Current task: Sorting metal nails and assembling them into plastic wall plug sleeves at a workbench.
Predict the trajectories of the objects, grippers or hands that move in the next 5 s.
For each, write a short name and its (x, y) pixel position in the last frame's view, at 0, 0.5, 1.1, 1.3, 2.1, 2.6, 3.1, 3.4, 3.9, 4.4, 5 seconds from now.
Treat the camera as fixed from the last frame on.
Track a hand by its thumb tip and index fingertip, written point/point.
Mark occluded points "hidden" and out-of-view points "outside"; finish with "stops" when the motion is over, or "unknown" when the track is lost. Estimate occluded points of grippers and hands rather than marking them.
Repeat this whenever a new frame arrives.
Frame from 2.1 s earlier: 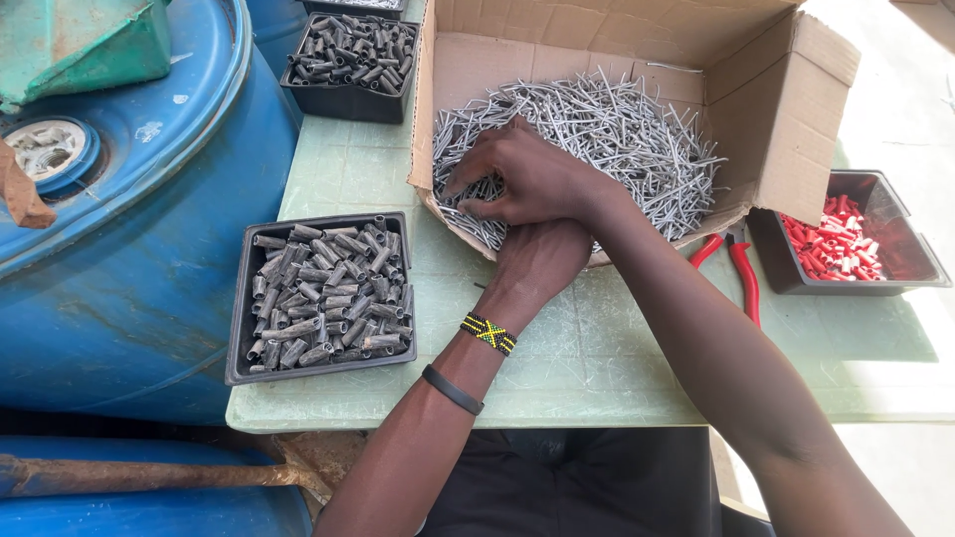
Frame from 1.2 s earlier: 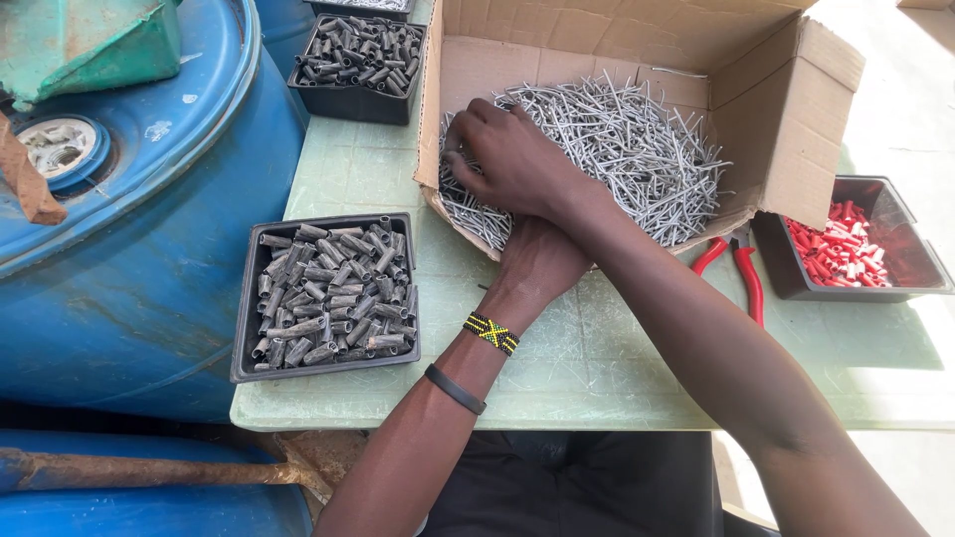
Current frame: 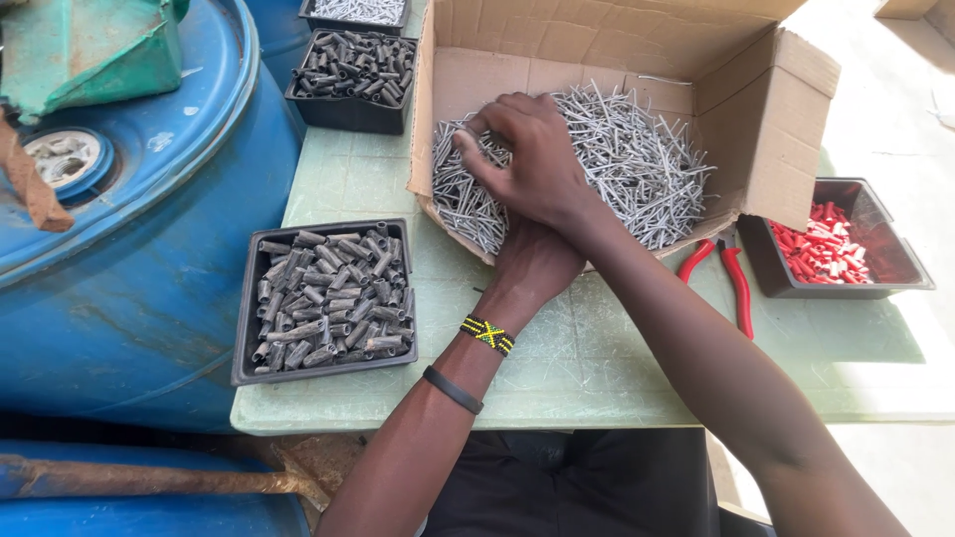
left hand: (599, 227)/(602, 233) (588, 216)/(593, 222) (585, 213)/(588, 222) (587, 211)/(590, 219) (584, 218)/(590, 226) (576, 225)/(601, 225) (592, 167)/(611, 154) (568, 197)/(527, 123) (563, 193)/(566, 180) (565, 216)/(562, 209) (633, 127)/(615, 117)
right hand: (454, 143)/(464, 142) (362, 281)/(366, 260) (225, 339)/(239, 317) (236, 314)/(232, 308) (264, 316)/(250, 316) (588, 118)/(576, 121) (613, 161)/(614, 136) (616, 158)/(620, 138) (619, 158)/(621, 137) (620, 158)/(621, 137) (613, 170)/(628, 116)

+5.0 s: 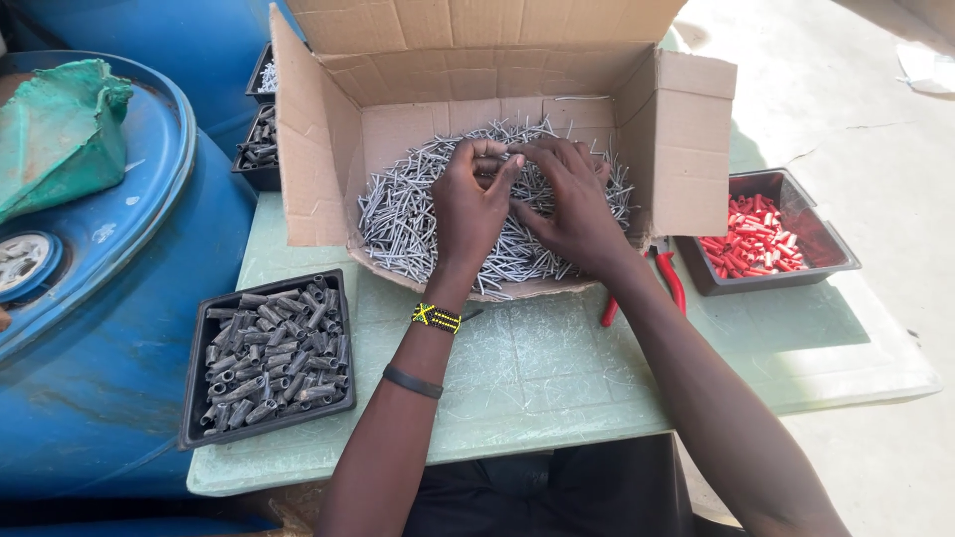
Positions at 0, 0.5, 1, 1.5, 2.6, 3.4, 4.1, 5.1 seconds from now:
dark grey plastic sleeve: (494, 160) (513, 175) (504, 180) (521, 171) (505, 198) (511, 191) (506, 200) hidden
left hand: (512, 160)/(498, 152) (510, 174)/(502, 168) (503, 168)/(505, 159) (508, 171)/(510, 155) (510, 176)/(502, 167) (517, 176)/(520, 162) (539, 194)/(535, 179) (539, 202)/(525, 176)
right hand: (510, 199)/(511, 149) (505, 198)/(512, 169) (509, 189)/(517, 158) (512, 187)/(522, 158) (517, 192)/(504, 166) (515, 202)/(526, 172) (513, 197)/(531, 166) (543, 241)/(529, 199)

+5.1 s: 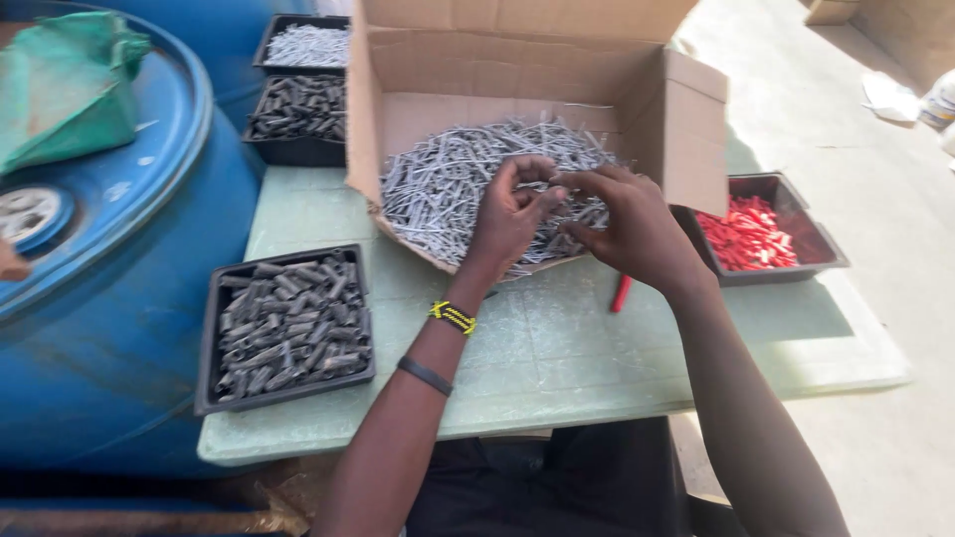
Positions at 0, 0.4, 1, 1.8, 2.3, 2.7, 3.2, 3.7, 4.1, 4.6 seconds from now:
left hand: (565, 188)/(551, 164) (549, 183)/(549, 172) (538, 186)/(556, 183) (559, 211)/(570, 212) (495, 170)/(481, 129) (483, 194)/(453, 161) (480, 206)/(459, 185) (470, 211)/(462, 204) (478, 214)/(464, 200) (479, 212)/(454, 173)
right hand: (571, 225)/(561, 183) (519, 189)/(548, 155) (224, 284)/(208, 283) (508, 125)/(510, 113) (521, 162)/(523, 140) (521, 156)/(520, 139) (403, 161)/(398, 164) (412, 169)/(409, 162) (403, 171)/(398, 162) (397, 127)/(392, 106)

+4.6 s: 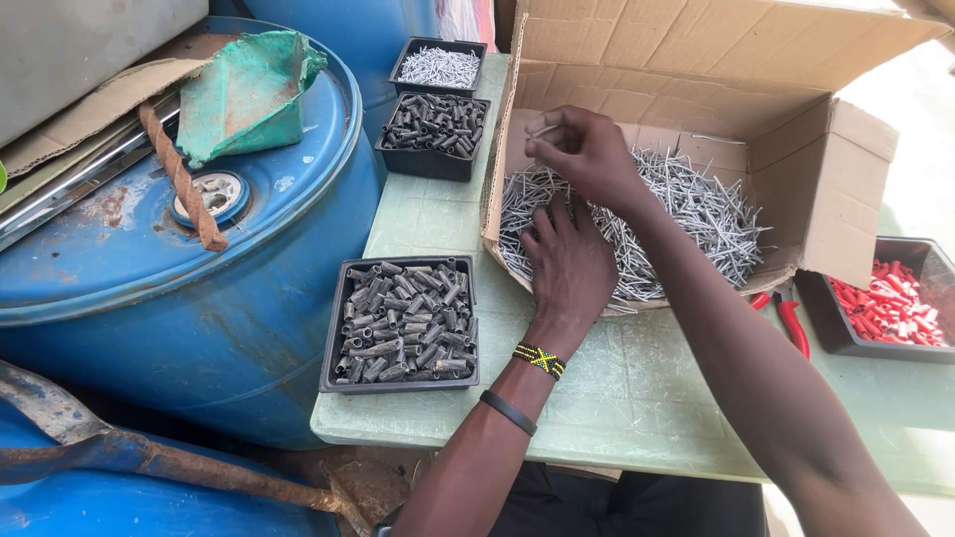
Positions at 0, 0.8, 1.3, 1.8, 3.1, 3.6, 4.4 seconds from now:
dark grey plastic sleeve: (543, 131) (630, 209) (631, 224) (633, 223) (623, 219) (634, 219) (629, 227)
left hand: (594, 242)/(575, 202) (632, 218)/(619, 217) (626, 217)/(622, 225) (623, 217)/(623, 230) (622, 208)/(623, 231) (625, 208)/(626, 229) (628, 217)/(624, 232)
right hand: (530, 153)/(527, 133) (632, 222)/(633, 198) (626, 235)/(635, 210) (628, 231)/(634, 210) stops

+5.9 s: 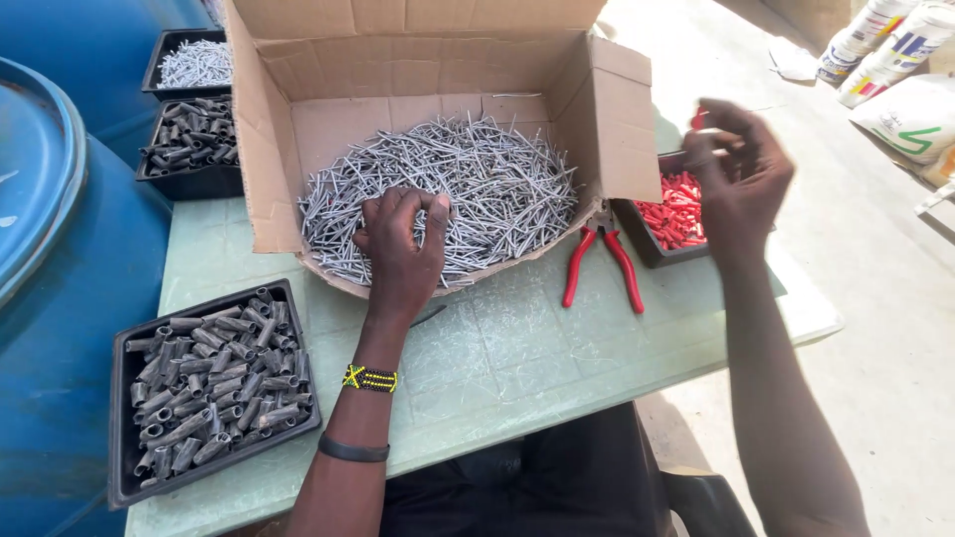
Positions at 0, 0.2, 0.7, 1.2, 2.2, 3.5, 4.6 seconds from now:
left hand: (443, 200)/(446, 220) (445, 203)/(447, 221) (462, 216)/(454, 214) (448, 217)/(443, 223) (452, 219)/(443, 229) (446, 225)/(443, 232) (455, 221)/(444, 231)
right hand: (680, 139)/(692, 110) (699, 169)/(696, 139) (471, 233)/(450, 208) (459, 214)/(452, 221) (526, 476)/(518, 486) outside (150, 400)/(124, 426)

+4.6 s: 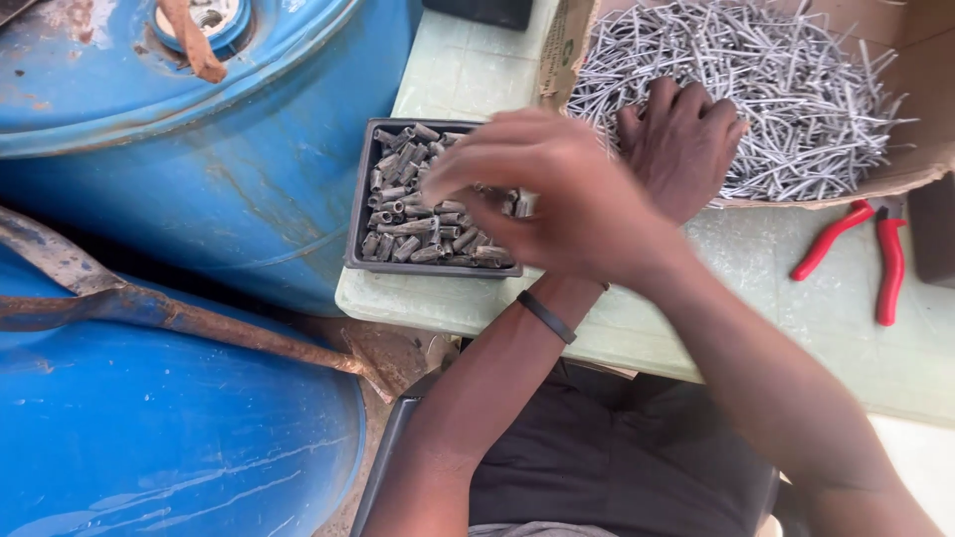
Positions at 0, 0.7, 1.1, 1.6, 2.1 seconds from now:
handful of metal nails: hidden hidden (833, 91) (850, 62) hidden
left hand: (747, 127)/(719, 134) (708, 105)/(737, 77) (693, 27)/(691, 10) (696, 36)/(684, 6) (697, 39)/(684, 27)
right hand: (457, 183)/(434, 197) (811, 69)/(827, 27) (771, 145)/(822, 37) (790, 97)/(848, 30) outside

